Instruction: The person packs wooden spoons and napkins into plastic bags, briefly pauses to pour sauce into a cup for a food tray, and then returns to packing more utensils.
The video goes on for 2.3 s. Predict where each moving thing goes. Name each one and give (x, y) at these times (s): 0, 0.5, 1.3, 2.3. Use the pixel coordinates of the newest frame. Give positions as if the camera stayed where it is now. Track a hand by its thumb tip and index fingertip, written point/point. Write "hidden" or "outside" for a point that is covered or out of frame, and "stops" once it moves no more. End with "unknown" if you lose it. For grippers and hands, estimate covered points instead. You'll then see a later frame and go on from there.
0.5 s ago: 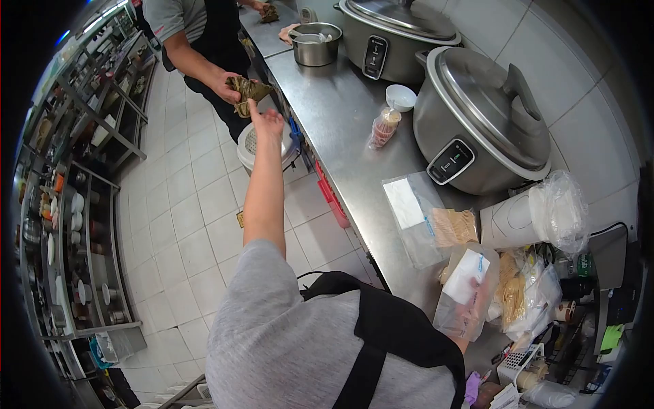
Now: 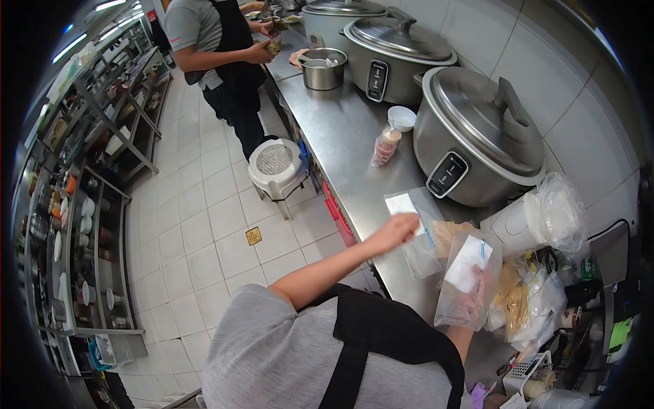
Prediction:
clear plastic bag with white napkin: (468, 278) (453, 250) (453, 267) (430, 256)
left hand: (415, 217)/(411, 230) (444, 305)/(470, 291) (443, 328)/(442, 324) (447, 316)/(464, 307)
right hand: (476, 265)/(480, 252) (458, 264)/(470, 244) (453, 257)/(457, 237) (416, 249)/(420, 228)

